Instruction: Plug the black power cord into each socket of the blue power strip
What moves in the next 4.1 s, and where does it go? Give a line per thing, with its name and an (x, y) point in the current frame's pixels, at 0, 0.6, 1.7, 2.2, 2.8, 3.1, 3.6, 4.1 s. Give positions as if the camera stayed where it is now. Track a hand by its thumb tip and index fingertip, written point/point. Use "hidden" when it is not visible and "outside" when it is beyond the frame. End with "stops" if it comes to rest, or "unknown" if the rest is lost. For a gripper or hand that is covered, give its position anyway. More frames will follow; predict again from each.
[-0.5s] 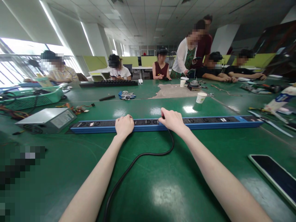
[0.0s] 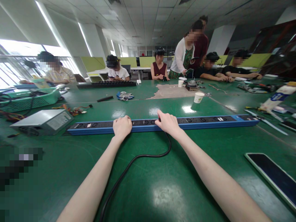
black power cord: (140, 156) (170, 154) (175, 155) (193, 158) (172, 150) (177, 151) (182, 152) (181, 151)
left hand: (129, 119)/(129, 120) (129, 119)/(130, 121) (130, 120)/(131, 121) (220, 135)/(213, 131) (183, 107)/(185, 104) (190, 124)/(185, 123) (185, 122)/(183, 128) (167, 120)/(166, 119)
right hand: (159, 120)/(159, 117) (190, 108)/(191, 107) (193, 108)/(194, 107) (220, 93)/(219, 93) (206, 116)/(205, 115) (205, 112)/(205, 109) (199, 114)/(202, 114) (198, 114)/(201, 113)

